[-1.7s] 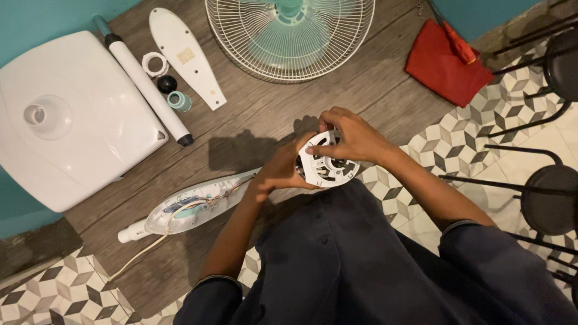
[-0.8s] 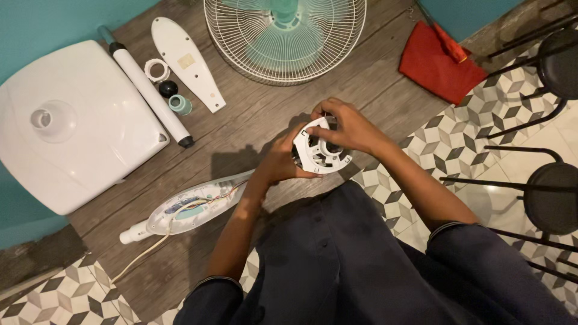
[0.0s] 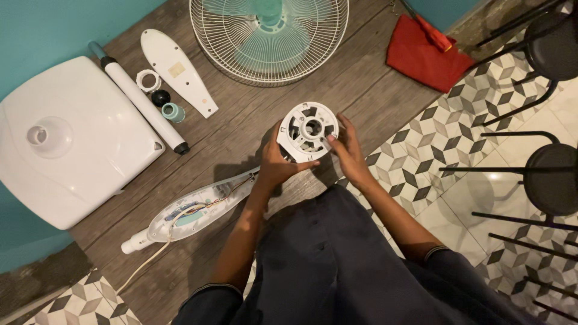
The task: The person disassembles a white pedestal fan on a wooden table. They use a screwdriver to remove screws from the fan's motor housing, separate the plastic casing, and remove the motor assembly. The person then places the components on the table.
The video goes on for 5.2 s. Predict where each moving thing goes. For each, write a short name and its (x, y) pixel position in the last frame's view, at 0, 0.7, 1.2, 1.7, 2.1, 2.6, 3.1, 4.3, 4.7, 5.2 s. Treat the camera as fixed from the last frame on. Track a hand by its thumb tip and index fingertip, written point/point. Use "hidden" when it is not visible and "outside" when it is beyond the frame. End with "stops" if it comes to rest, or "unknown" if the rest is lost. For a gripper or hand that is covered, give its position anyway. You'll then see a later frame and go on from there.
round white slotted motor cover plate: (308, 132) (318, 126) (308, 125) (298, 128) (288, 135) (291, 137) (298, 139) stops
white fan motor housing with motor: (302, 144) (310, 146) (303, 140) (296, 142) (288, 145) (289, 145) (295, 147) (288, 148) stops
left hand: (316, 163)/(286, 118) (319, 168)/(288, 122) (288, 128)/(284, 113) (293, 148)/(271, 121) (274, 138)/(258, 121) (272, 130)/(270, 118) (298, 160)/(276, 118) (302, 173)/(275, 117) stops
right hand: (333, 138)/(340, 117) (328, 127)/(332, 108) (316, 132)/(325, 109) (309, 128)/(303, 105) (299, 130)/(287, 106) (301, 129)/(298, 110) (308, 125)/(299, 111) (278, 158)/(288, 106) (280, 156)/(295, 112) (280, 159)/(297, 107)

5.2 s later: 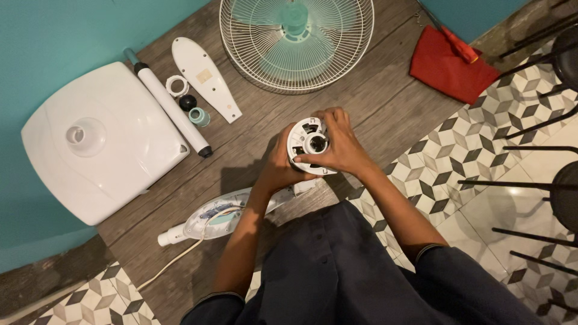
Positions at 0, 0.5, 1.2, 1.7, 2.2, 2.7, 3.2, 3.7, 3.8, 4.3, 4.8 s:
round white slotted motor cover plate: (313, 145) (312, 141) (313, 140) (322, 139) (323, 140) (325, 141) (329, 142) (331, 144) (330, 144) (324, 138) (326, 135)
white fan motor housing with motor: (308, 153) (307, 149) (309, 148) (316, 147) (317, 147) (320, 148) (322, 148) (324, 149) (324, 150) (317, 145) (320, 142)
left hand: (320, 177)/(297, 123) (318, 176)/(291, 119) (326, 170)/(293, 123) (337, 165)/(297, 124) (338, 167)/(301, 125) (341, 167)/(302, 124) (341, 169)/(307, 119) (344, 174)/(317, 122) (345, 170)/(316, 120) (339, 164)/(312, 120) (337, 163)/(305, 113)
right hand: (298, 164)/(316, 114) (314, 156)/(325, 121) (330, 115)/(330, 120) (306, 135)/(331, 116) (307, 133)/(333, 119) (322, 148)/(331, 118) (329, 102)/(329, 118) (326, 103)/(328, 123) (323, 104)/(328, 123) (320, 99)/(326, 114) (338, 117)/(332, 101)

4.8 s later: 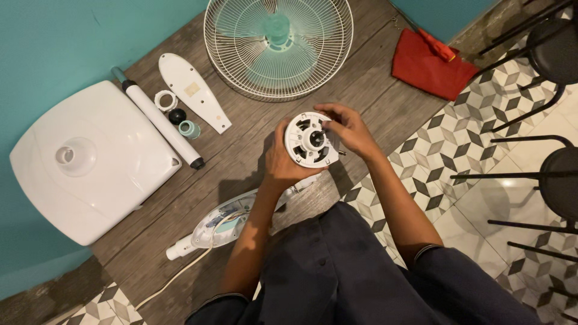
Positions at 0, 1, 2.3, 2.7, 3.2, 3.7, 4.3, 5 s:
round white slotted motor cover plate: (312, 140) (323, 130) (355, 116) stops
white fan motor housing with motor: (306, 147) (307, 153) (328, 130) (336, 125) (333, 122) (328, 124) (316, 137) (311, 144)
white fan neck casing with wires and cord: (228, 219) (228, 219) (228, 219) (228, 219) (228, 219) (228, 219) (238, 218) (212, 230)
left hand: (325, 167)/(290, 120) (320, 171)/(288, 120) (326, 164)/(299, 116) (328, 165)/(299, 119) (326, 167)/(296, 118) (325, 163)/(292, 116) (308, 198)/(291, 163) (273, 190)/(262, 172)
right hand: (322, 122)/(315, 106) (345, 113)/(340, 103) (373, 107)/(373, 102) (366, 100)/(368, 93) (368, 104)/(372, 95) (326, 158)/(323, 105) (314, 156)/(337, 109) (325, 142)/(344, 131)

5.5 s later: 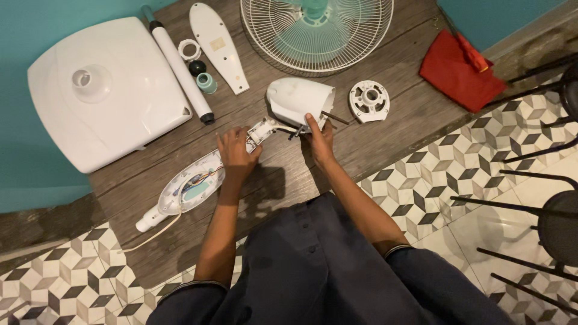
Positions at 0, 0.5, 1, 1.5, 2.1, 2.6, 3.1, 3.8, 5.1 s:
round white slotted motor cover plate: (369, 100) (369, 100) (369, 100) (369, 100) (369, 100) (369, 100) (369, 100) (364, 91) (393, 83)
white fan motor housing with motor: (301, 102) (296, 97) (298, 99) (295, 101) (282, 100) stops
white fan neck casing with wires and cord: (197, 182) (196, 182) (196, 182) (196, 181) (189, 173) stops
left hand: (260, 146)/(247, 128) (260, 147)/(246, 126) (261, 146)/(245, 127) (265, 143)/(250, 123) (293, 145)/(283, 117) (302, 147)/(295, 120) (315, 142)/(314, 116) (357, 121)/(350, 99) (368, 122)/(361, 95)
right hand: (310, 113)/(314, 108) (300, 107)/(304, 109) (299, 112)/(298, 114) (300, 122)/(296, 122) (306, 139)/(313, 118) (308, 150)/(316, 125) (320, 145)/(329, 123) (370, 112)/(381, 98) (401, 97)/(402, 89)

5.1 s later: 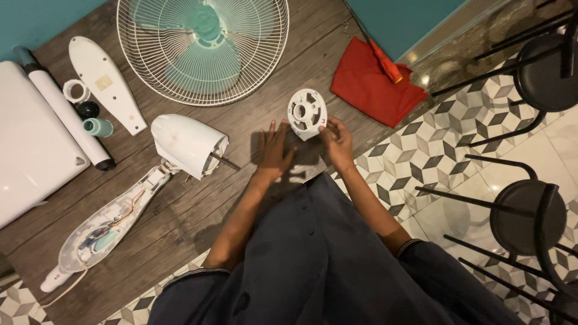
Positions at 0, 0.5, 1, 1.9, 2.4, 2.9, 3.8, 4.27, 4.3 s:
left hand: (296, 150)/(284, 122) (293, 154)/(281, 123) (294, 153)/(276, 120) (295, 151)/(275, 121) (296, 149)/(274, 118) (296, 153)/(297, 122) stops
right hand: (320, 125)/(323, 114) (306, 136)/(306, 126) (301, 144)/(299, 131) (300, 143)/(307, 117) stops

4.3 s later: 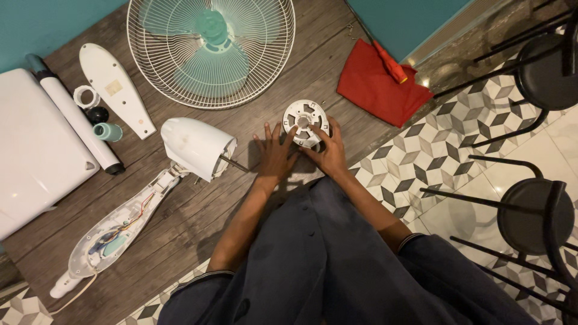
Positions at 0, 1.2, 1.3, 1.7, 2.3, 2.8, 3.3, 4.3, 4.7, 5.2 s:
round white slotted motor cover plate: (305, 123) (312, 120) (313, 119) (312, 120) (320, 115) (310, 118) (302, 124) (302, 130) (302, 138) (305, 135)
left hand: (299, 155)/(295, 128) (300, 156)/(281, 125) (301, 156)/(282, 124) (301, 158)/(279, 123) (301, 157)/(280, 124) (295, 132)/(283, 115) (308, 131)/(295, 112) (296, 126)/(296, 115) (294, 128)/(303, 123) (287, 135)/(283, 126)
right hand: (300, 149)/(309, 124) (304, 147)/(316, 121) (304, 145)/(316, 121) (304, 146)/(317, 122) (309, 140)/(323, 117) (333, 122)/(316, 119) (319, 123)/(305, 125) (313, 125)/(309, 115) (311, 127)/(313, 121) (316, 125)/(316, 120)

